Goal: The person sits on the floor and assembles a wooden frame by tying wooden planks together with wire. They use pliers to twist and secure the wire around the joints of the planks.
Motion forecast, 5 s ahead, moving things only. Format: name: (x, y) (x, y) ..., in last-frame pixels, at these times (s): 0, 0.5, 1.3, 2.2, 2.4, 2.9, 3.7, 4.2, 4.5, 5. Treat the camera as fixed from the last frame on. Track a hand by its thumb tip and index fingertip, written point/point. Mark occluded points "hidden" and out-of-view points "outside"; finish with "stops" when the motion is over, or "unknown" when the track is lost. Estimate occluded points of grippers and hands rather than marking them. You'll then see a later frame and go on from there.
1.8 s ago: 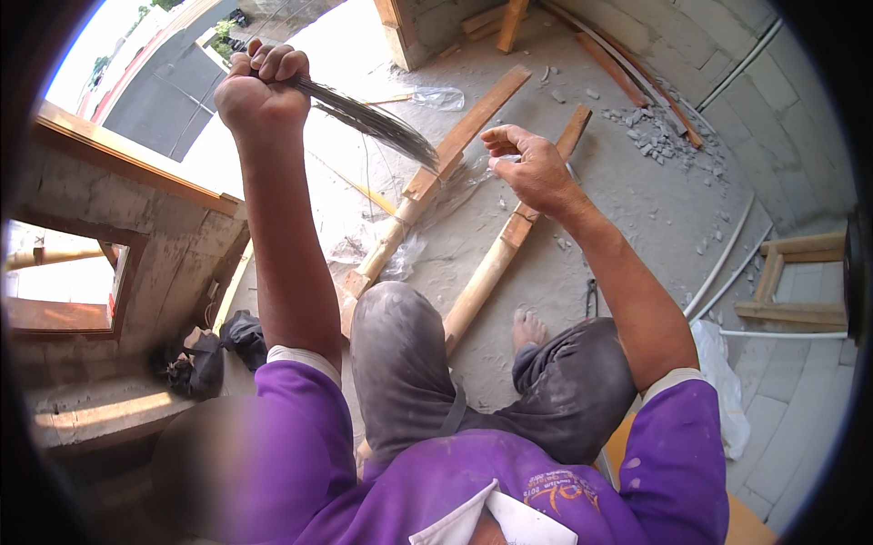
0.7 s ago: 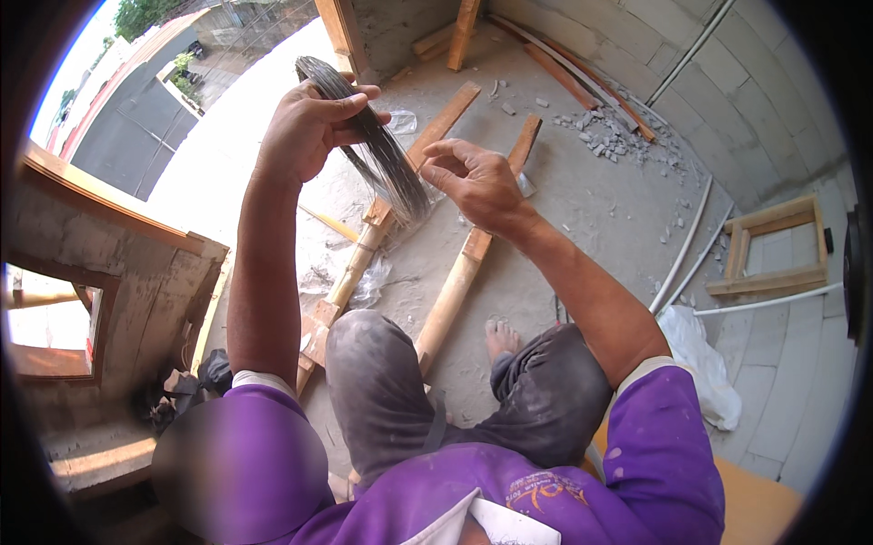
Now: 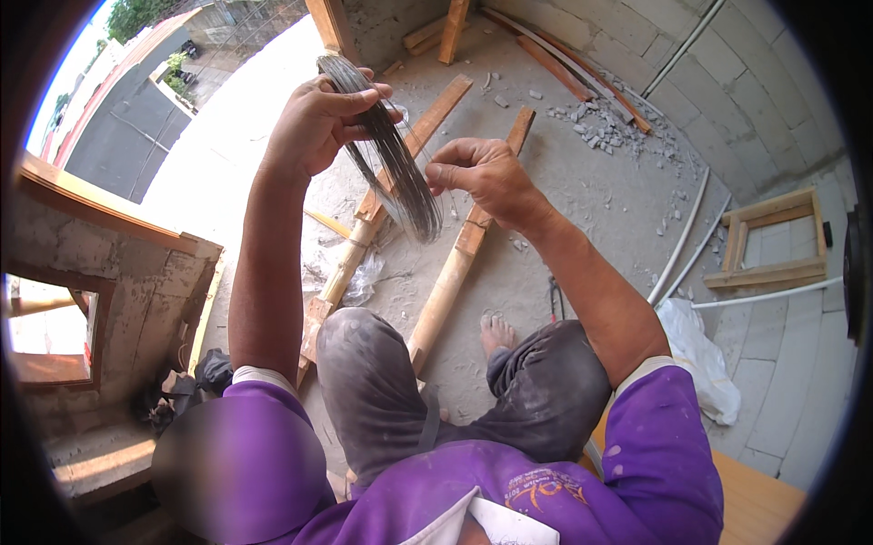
coil of dark wire: (382, 147) (396, 146) (378, 156) (245, 149) (222, 175) (245, 249) (286, 265) stops
bunch of thin wire strands: (416, 163) (426, 151) (406, 111) (367, 20) (550, 10) (444, 167) (388, 164) (468, 139) (476, 81) (455, 163)
left hand: (370, 92)/(370, 77) (380, 96)/(380, 79) (357, 92)/(364, 91) (238, 113)/(258, 119) (182, 149)/(200, 150) (238, 218)/(207, 224) (268, 200)/(277, 198) (154, 203)/(157, 200) (251, 194)/(260, 188) (433, 176)/(443, 178)
right hand: (428, 172)/(424, 172) (431, 183)/(427, 175) (446, 154)/(431, 153) (481, 70)/(443, 82) (656, 111)/(629, 115) (495, 179)/(489, 194) (501, 167)/(497, 179) (561, 168)/(556, 181) (523, 138)/(513, 145) (453, 165)/(445, 174)

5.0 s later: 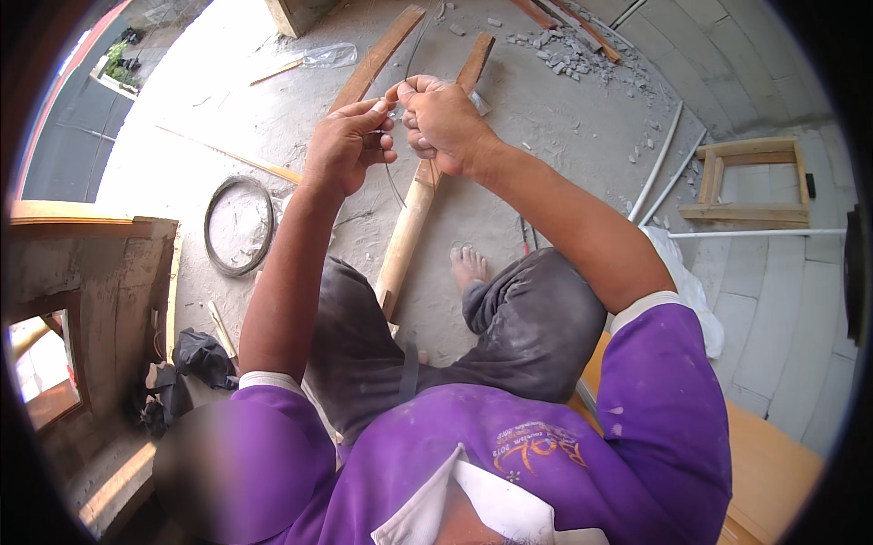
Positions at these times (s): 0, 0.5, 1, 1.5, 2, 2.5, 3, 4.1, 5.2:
bunch of thin wire strands: (404, 84) (402, 111) (398, 136) (407, 137) (384, 133) (318, 75) (290, 142) (309, 182) (338, 161)
left hand: (380, 101)/(392, 104) (409, 113)/(413, 119) (408, 138)/(405, 150) (419, 140)/(416, 153) (408, 141)/(407, 149) (218, 130)/(239, 123) (167, 175)/(172, 199) (203, 217)/(194, 205) (232, 225)/(238, 203)
right hand: (402, 86)/(393, 97) (414, 103)/(404, 113) (405, 129)/(402, 137) (412, 129)/(410, 140) (403, 127)/(400, 138) (403, 146)/(407, 147) (410, 159)/(403, 158) (428, 159)/(404, 153) (448, 131)/(445, 124)

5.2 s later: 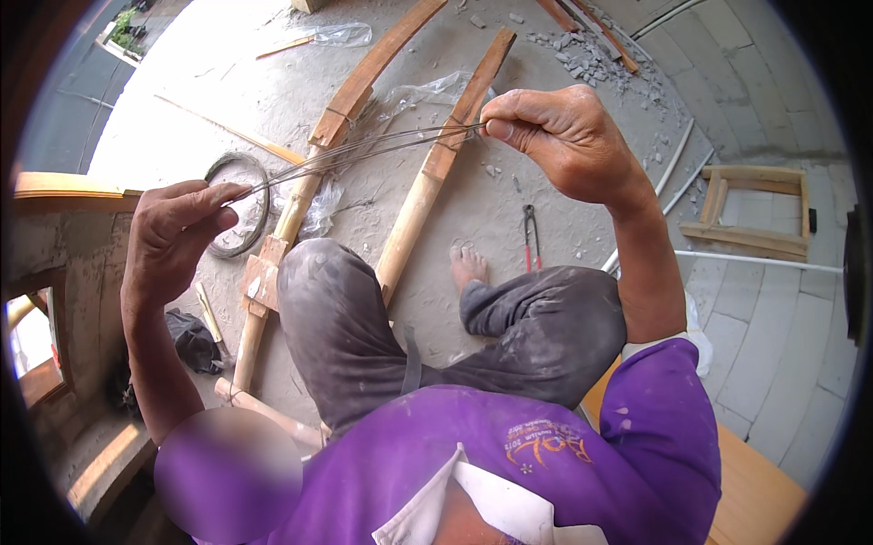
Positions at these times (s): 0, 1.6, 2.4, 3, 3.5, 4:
bunch of thin wire strands: (362, 150) (318, 125) (366, 119) (529, 105) (520, 108) (493, 115)
wooden ladder-like frame: (319, 153) (319, 153) (319, 153) (336, 147) (339, 163) (326, 222)
left hand: (232, 212)/(241, 187) (266, 133)/(255, 149) (283, 127)/(275, 138) (388, 289)/(379, 279) (389, 313)/(383, 314) (364, 377)/(357, 383)
right hand: (489, 131)/(485, 122) (360, 147)/(357, 116) (449, 144)/(441, 133) (538, 129)/(534, 134) (537, 122)/(533, 128) (519, 144)/(517, 150)

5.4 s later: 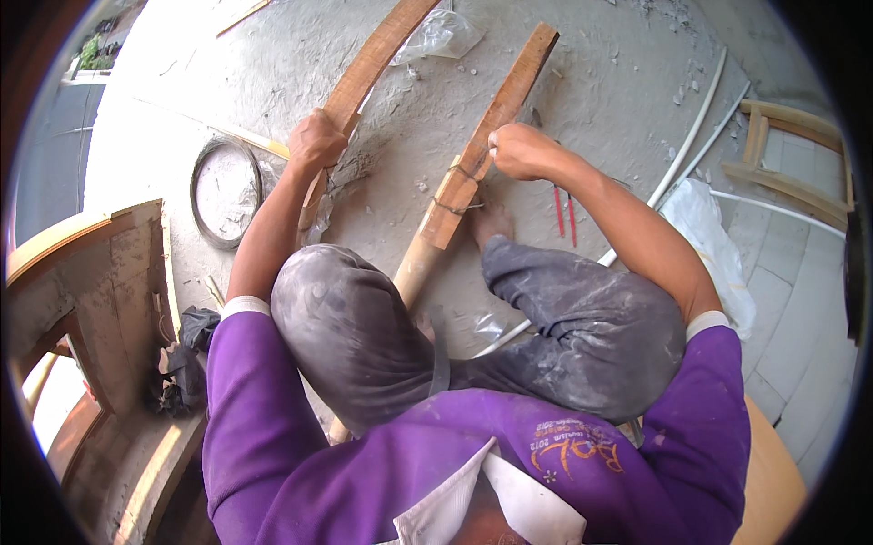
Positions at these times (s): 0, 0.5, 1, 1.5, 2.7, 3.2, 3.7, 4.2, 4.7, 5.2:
bunch of thin wire strands: (488, 142) (391, 131) (366, 141) (363, 149) (358, 139) (351, 136) (333, 130) (335, 129) (331, 130) (358, 137)
wooden ladder-like frame: (316, 177) (313, 185) (308, 199) (309, 206) stops
left hand: (333, 132)/(321, 126) (330, 136)/(320, 129) (339, 109)/(324, 129) (340, 115)/(328, 131) (321, 119)/(321, 118) (324, 107)/(325, 117) (313, 112)/(318, 122) (314, 108)/(311, 120) (315, 110)/(319, 117) (336, 120)/(337, 117)
right hand: (499, 152)/(501, 155) (433, 138)/(441, 144) (376, 159)/(379, 157) (382, 159)/(384, 159) (375, 156)/(376, 155) (401, 155)/(402, 156) (406, 148)/(408, 148) (401, 151)/(405, 151) (394, 147)/(398, 148) (373, 142)/(374, 148)

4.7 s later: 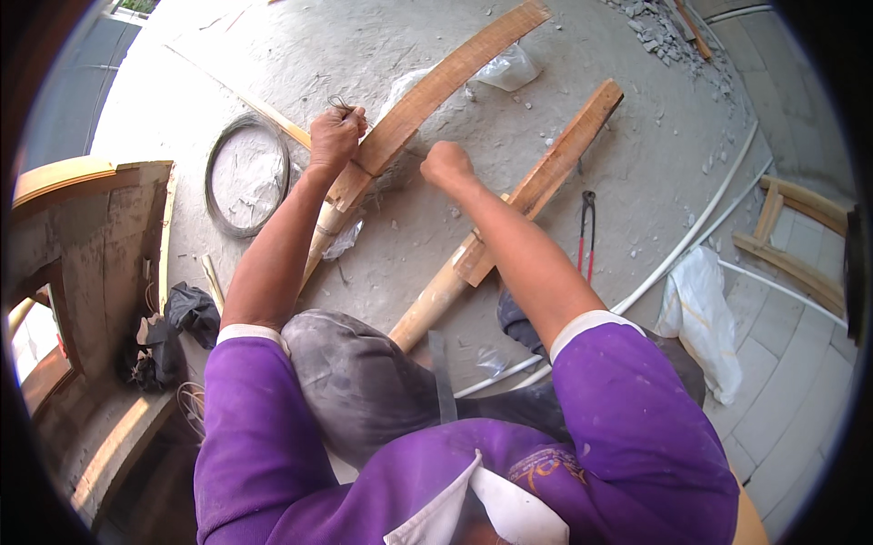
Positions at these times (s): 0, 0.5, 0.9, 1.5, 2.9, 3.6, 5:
bunch of thin wire strands: (371, 132) (400, 146) (397, 138) (389, 132) (385, 134) (392, 138) (400, 143)
wooden ladder-like frame: (337, 207) (337, 207) (337, 207) (337, 207) (343, 213) (348, 189) (351, 186)
left hand: (361, 107)/(362, 116) (383, 123)/(383, 121) (390, 141)/(385, 121) (395, 144)/(390, 140) (384, 162)/(367, 116) (403, 151)/(375, 129) (398, 145)/(375, 129)
right hand: (431, 164)/(433, 165) (413, 154)/(413, 161) (403, 137)/(399, 145) (388, 132)/(388, 143) (392, 148)/(400, 155) (405, 145)/(403, 160) (417, 140)/(410, 119)

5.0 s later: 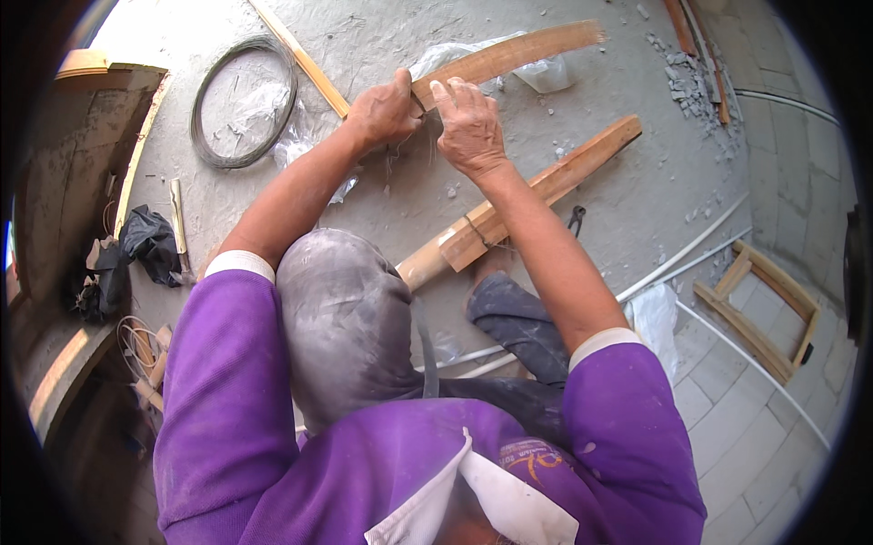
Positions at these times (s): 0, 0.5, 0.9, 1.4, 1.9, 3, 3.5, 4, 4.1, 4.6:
wooden ladder-like frame: (362, 139) (361, 141) (359, 139) (361, 139) (356, 140) (347, 140) (344, 156) (345, 160) (345, 155) (350, 151)
red-handled pliers: (576, 223) (576, 223) (576, 223) (576, 223) (576, 223) (576, 223) (576, 223) (567, 251) (568, 249) (602, 229)
right hand: (442, 112)/(441, 89) (428, 125)/(435, 121) (436, 112)/(426, 119) (439, 134)/(441, 129) (427, 125)/(421, 131) (426, 126)/(417, 130) (576, 203)/(592, 195) (541, 269)/(560, 269) (548, 268)/(562, 266) (599, 243)/(602, 250)

